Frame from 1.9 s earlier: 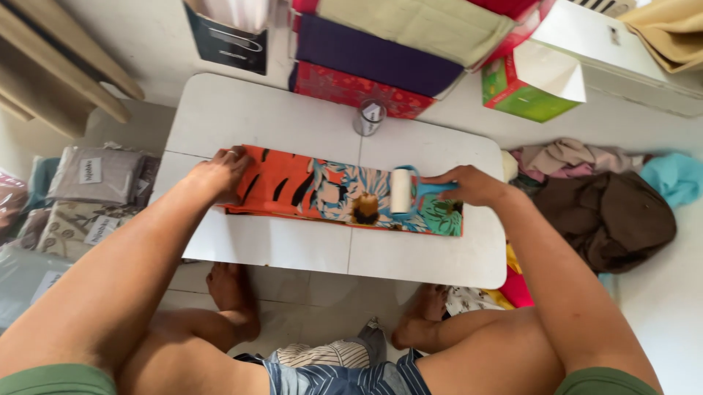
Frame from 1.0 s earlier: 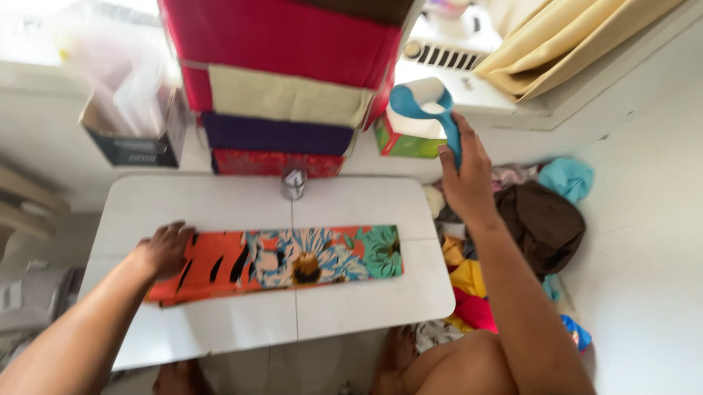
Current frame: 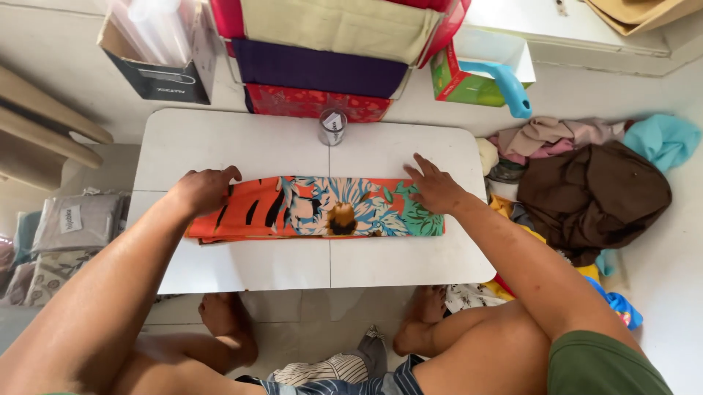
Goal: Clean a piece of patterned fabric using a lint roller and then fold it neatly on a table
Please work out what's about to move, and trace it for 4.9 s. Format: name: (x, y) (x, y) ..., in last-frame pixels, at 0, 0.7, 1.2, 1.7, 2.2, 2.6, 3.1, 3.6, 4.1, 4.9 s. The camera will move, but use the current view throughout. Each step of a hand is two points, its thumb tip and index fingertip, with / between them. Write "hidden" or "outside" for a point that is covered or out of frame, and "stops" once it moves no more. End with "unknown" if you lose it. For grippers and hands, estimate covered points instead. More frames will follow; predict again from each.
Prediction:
orange floral patterned fabric: (319, 207) (331, 158) (323, 211) (311, 241) (311, 241) (311, 241) (322, 213) (315, 214) stops
left hand: (223, 200)/(233, 182) (196, 172)/(197, 155) (216, 214)/(217, 194) (200, 235)/(198, 200) (154, 246)/(161, 223) (204, 217)/(210, 205) (269, 209)/(273, 195) (258, 252)/(233, 203) (235, 231)/(230, 201) (261, 241)/(255, 213)
right hand: (412, 195)/(407, 169) (467, 171)/(465, 158) (438, 218)/(438, 205) (453, 227)/(451, 201) (440, 241)/(437, 217) (448, 259)/(448, 238) (386, 225)/(405, 198) (385, 223)/(402, 194) (385, 222)/(403, 193) (421, 165)/(449, 141)

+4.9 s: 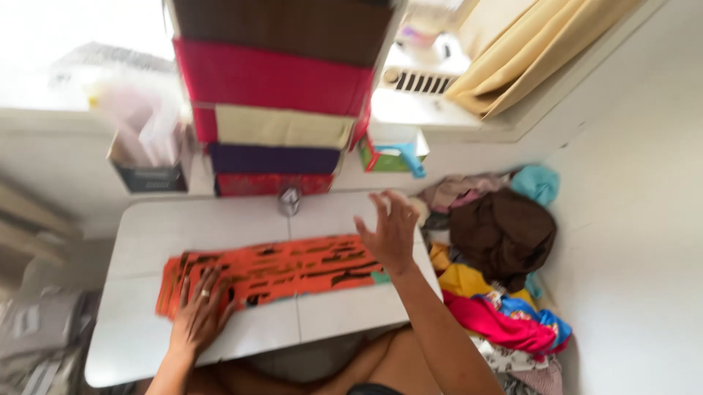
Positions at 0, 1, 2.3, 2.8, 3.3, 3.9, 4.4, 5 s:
blue-handled lint roller: (404, 154) (386, 255) (380, 267) (281, 274) (285, 274) (216, 281) (216, 283) (199, 268)
left hand: (234, 302)/(228, 277) (218, 298)/(209, 277) (216, 295)/(201, 278) (196, 306)/(190, 286) (199, 312)/(195, 280) (189, 316)/(176, 282) (185, 314)/(174, 283) (197, 314)/(179, 280)
right hand: (357, 215)/(372, 196) (393, 271)/(395, 256) (399, 275)/(388, 263) (301, 272)/(286, 266) (299, 271)/(286, 269) (236, 278)/(220, 273) (236, 281)/(219, 274) (224, 265)/(203, 257)

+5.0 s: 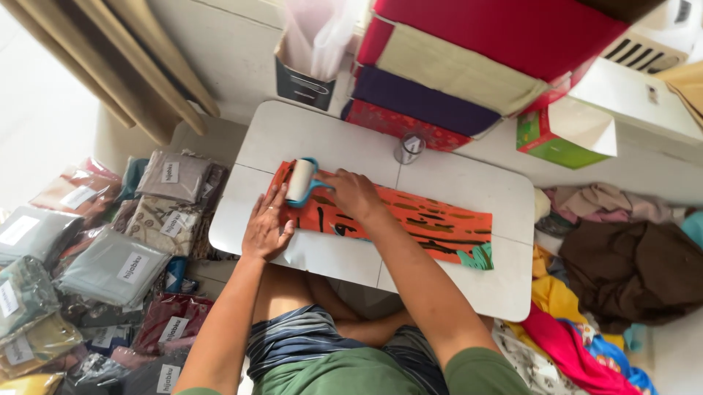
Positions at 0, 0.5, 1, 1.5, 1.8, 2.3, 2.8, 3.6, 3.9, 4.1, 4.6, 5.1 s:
blue-handled lint roller: (306, 183) (405, 210) (464, 224) (492, 229) (490, 251) (428, 239) (302, 209) (334, 193) (308, 188) (367, 204) (504, 240) (492, 262)
left hand: (293, 223)/(287, 187) (292, 217)/(294, 191) (291, 214)/(293, 188) (297, 216)/(302, 197) (300, 216)/(301, 196) (287, 210)/(288, 188) (275, 210)/(279, 185) (285, 213)/(285, 186) stops
right hand: (331, 190)/(314, 174) (431, 217)/(415, 204) (492, 232)/(476, 220) (519, 247)/(508, 229) (517, 265)/(505, 246) (454, 247)/(440, 236) (322, 214)/(308, 204) (353, 194)/(338, 185) (331, 195)/(317, 183) (390, 215)/(379, 204) (530, 253)/(518, 236) (502, 285)/(503, 266)

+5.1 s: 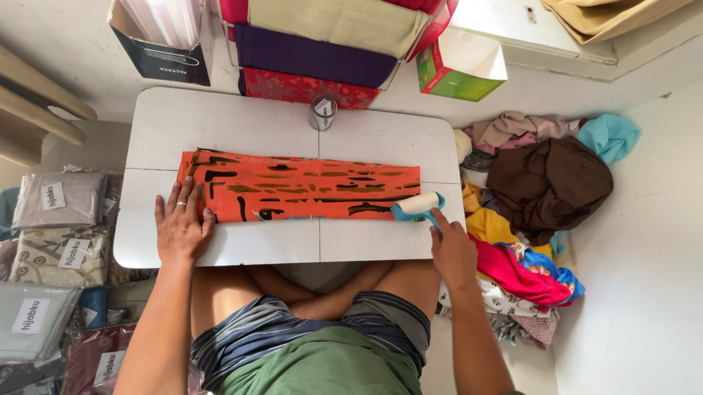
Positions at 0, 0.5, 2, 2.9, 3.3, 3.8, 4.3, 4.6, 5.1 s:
blue-handled lint roller: (422, 210) (408, 174) (379, 180) (351, 162) (351, 221) (309, 204) (212, 199) (317, 182) (217, 168)
left hand: (208, 211)/(199, 183) (211, 210)/(208, 185) (206, 210)/(203, 185) (206, 211)/(202, 186) (207, 210)/(203, 187) (204, 211)/(198, 186) (189, 213)/(183, 183) (207, 208)/(203, 188) (199, 212)/(181, 181)
right hand: (434, 228)/(432, 211) (413, 189)/(417, 177) (379, 198)/(385, 184) (349, 180)/(357, 165) (358, 243)/(360, 222) (330, 208)/(319, 195) (232, 206)/(219, 190) (333, 188)/(322, 175) (236, 170)/(222, 154)

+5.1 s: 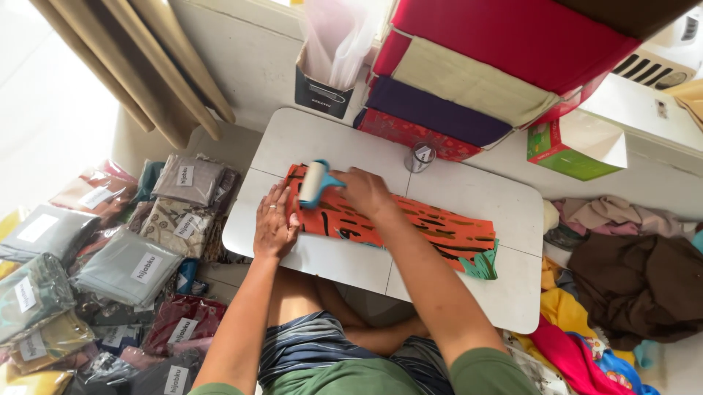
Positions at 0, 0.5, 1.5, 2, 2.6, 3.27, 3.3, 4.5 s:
orange floral patterned fabric: (393, 219) (393, 219) (393, 219) (383, 219) (396, 242) (394, 239) (394, 239) (399, 242)
blue-handled lint roller: (319, 183) (406, 204) (582, 153) (591, 154) stops
left hand: (295, 217)/(289, 187) (302, 217)/(300, 194) (312, 224)/(313, 201) (320, 226)/(316, 196) (328, 249)/(320, 227) (346, 230)/(343, 203) (346, 230)/(343, 203) (401, 223)/(419, 224)
right hand: (338, 189)/(329, 173) (417, 235)/(438, 215) (584, 158)/(651, 143) (469, 243)/(488, 253) (500, 277)/(515, 266) (511, 250)/(505, 261) (508, 247)/(504, 260) (445, 225)/(458, 220)

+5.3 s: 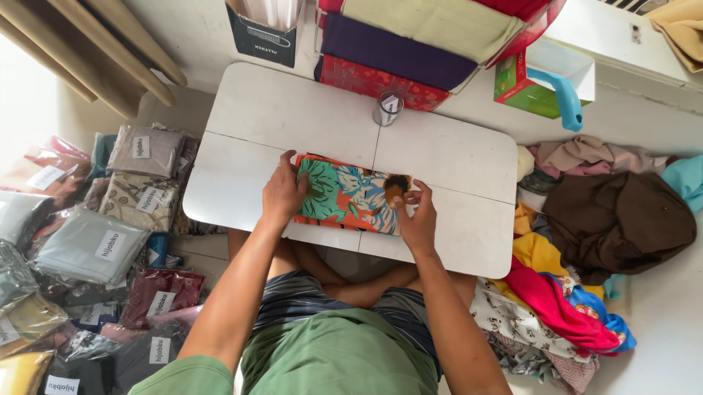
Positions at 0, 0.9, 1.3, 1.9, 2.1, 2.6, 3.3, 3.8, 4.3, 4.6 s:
blue-handled lint roller: (557, 91) (557, 91) (557, 91) (594, 72) (468, 146) (357, 186) (329, 176) (303, 171) (396, 188) (393, 188)
left hand: (304, 176)/(295, 154) (335, 215)/(336, 173) (319, 201)/(312, 164) (303, 203)/(306, 178) (302, 200)/(304, 176) (295, 203)/(301, 171) (293, 199)/(294, 168) (283, 196)/(289, 168) (299, 200)/(306, 182) (297, 199)/(304, 180)
right hand: (397, 199)/(414, 182) (353, 210)/(369, 172) (465, 154)/(450, 137) (605, 92)/(621, 74) (486, 171)/(494, 151) (376, 191)/(366, 175) (344, 176)/(332, 164) (326, 175)/(313, 162) (420, 196)/(407, 180) (414, 197)/(406, 182)

